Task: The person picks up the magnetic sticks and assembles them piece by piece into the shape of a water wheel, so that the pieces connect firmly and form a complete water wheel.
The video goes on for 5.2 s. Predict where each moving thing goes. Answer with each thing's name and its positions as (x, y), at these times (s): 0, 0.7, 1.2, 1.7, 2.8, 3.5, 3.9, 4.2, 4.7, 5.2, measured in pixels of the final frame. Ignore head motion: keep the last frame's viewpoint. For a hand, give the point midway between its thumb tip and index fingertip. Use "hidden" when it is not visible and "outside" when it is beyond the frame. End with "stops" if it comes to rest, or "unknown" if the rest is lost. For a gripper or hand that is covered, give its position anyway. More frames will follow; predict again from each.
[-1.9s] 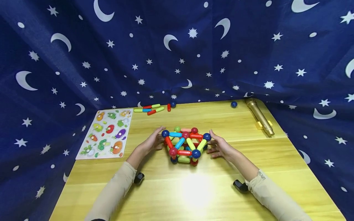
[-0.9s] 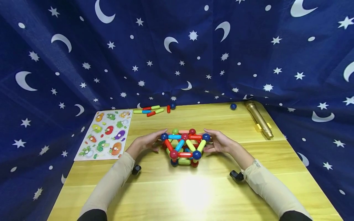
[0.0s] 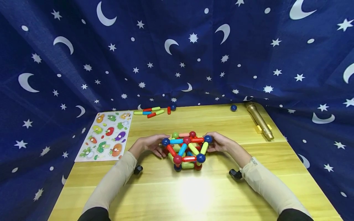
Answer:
red magnetic stick: (152, 115) (152, 115) (152, 115) (152, 115) (152, 115) (152, 115) (152, 115) (156, 121) (163, 130) (171, 141)
left hand: (174, 142) (173, 142) (174, 140) (175, 142) (173, 149) (169, 141) (157, 116) (159, 117) (155, 120) (174, 140)

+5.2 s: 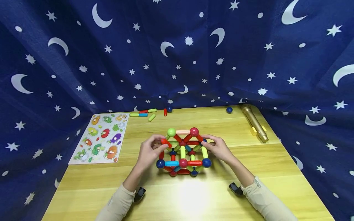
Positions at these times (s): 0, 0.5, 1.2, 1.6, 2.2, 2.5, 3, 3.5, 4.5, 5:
red magnetic stick: (166, 143) (176, 160) stops
lime green magnetic stick: (152, 117) (152, 117) (153, 122) (153, 124) (169, 135) (189, 155) (190, 158) stops
dark blue magnetic ball: (169, 109) (169, 109) (169, 109) (169, 109) (169, 109) (169, 109) (169, 109) (169, 109) (170, 108) (157, 146)
left hand: (169, 142) (180, 162) (157, 120) (156, 124) (175, 139) (195, 157) (196, 160) (168, 116) (174, 109) (162, 146)

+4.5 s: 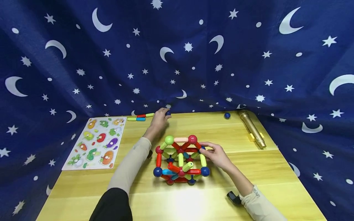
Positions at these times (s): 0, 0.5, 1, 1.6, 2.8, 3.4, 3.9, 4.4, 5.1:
dark blue magnetic ball: (168, 113) (155, 152) (165, 162) (165, 163) (165, 163) (166, 164) stops
dark blue magnetic ball: (227, 115) (227, 115) (227, 115) (227, 115) (212, 137) (194, 161) (194, 163) stops
left hand: (172, 114) (160, 152) (171, 165) stops
right hand: (202, 148) (202, 147) (202, 148) (218, 128) (216, 137) (198, 165) (197, 168) stops

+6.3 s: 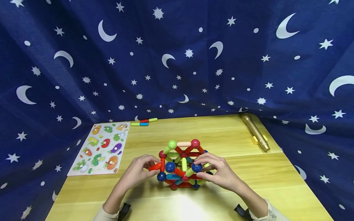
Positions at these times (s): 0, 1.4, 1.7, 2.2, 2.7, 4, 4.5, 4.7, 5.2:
red magnetic stick: (155, 167) (164, 172) stops
light blue magnetic stick: (144, 124) (144, 124) (146, 128) (150, 134) (157, 131) (186, 165) stops
lime green magnetic stick: (135, 124) (135, 124) (135, 124) (135, 124) (135, 124) (135, 124) (135, 127) (136, 130) (167, 148)
left hand: (163, 169) (152, 133) (150, 126) (152, 133) (163, 134) (189, 162) (138, 126) (137, 130) (171, 151)

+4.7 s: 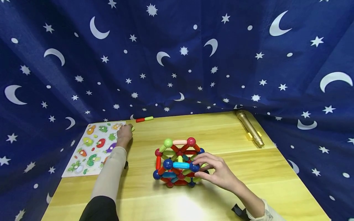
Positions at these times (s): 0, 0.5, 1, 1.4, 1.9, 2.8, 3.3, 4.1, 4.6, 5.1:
dark blue magnetic ball: (168, 164) (168, 164) (168, 164) (168, 164) (168, 164) (168, 164) (168, 164) (168, 164) (162, 164) (154, 168)
dark blue magnetic ball: (194, 167) (192, 166) (193, 167) (193, 166) (192, 166) (193, 166) (193, 166) (190, 165) (188, 165) (187, 167)
lime green magnetic stick: (132, 129) (164, 147) (184, 160) (183, 159) (177, 157) (147, 140) (147, 128) (144, 132) stops
left hand: (133, 129) (167, 149) (190, 163) (188, 163) (182, 160) (152, 142) (150, 129) (157, 142) (168, 166) (163, 169)
right hand: (198, 172) (197, 171) (197, 170) (198, 170) (197, 170) (197, 170) (197, 170) (196, 169) (193, 169) (176, 127)

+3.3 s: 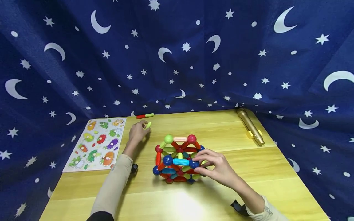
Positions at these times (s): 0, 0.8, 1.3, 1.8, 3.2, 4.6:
dark blue magnetic ball: (168, 160) (168, 160) (164, 162) (155, 165) (162, 169) (168, 165)
lime green magnetic stick: (148, 125) (145, 129) (145, 129) (145, 129) (190, 135) (201, 166)
left hand: (151, 126) (158, 140) (169, 163) (163, 167) (168, 171) (173, 167)
right hand: (198, 168) (197, 167) (194, 166) (177, 124) (192, 136) (199, 169)

